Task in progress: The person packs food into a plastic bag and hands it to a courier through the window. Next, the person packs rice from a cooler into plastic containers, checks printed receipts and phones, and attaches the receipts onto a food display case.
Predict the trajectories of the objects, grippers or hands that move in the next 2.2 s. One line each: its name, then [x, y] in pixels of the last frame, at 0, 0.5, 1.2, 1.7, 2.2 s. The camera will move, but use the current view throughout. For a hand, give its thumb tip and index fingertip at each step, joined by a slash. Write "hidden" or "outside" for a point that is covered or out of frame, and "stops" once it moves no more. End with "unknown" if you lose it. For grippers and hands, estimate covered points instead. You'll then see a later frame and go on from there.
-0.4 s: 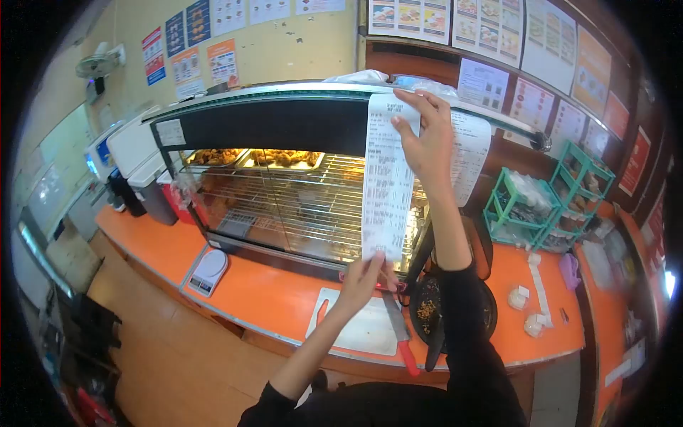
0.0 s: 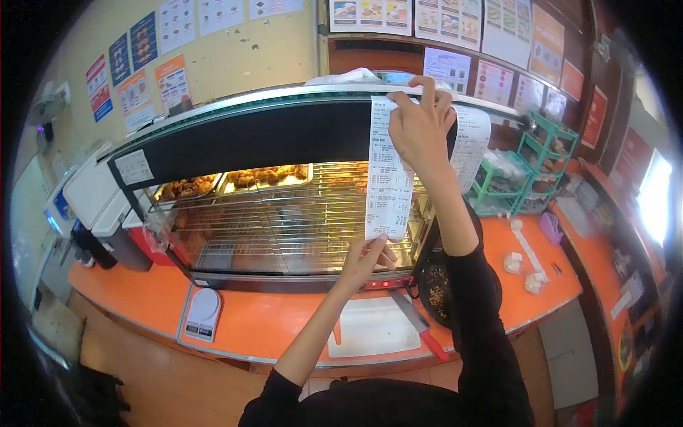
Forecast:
long white printed receipt: [390, 169] [381, 160] [367, 152] [361, 160] [357, 153]
left hand: [384, 237]/[394, 241] [373, 221]/[384, 226] [369, 221]/[376, 219] [338, 238]/[342, 234] [177, 255]/[175, 256]
right hand: [401, 112]/[399, 99] [395, 110]/[385, 98] [384, 114]/[370, 99] [397, 107]/[385, 92] [477, 143]/[464, 137]

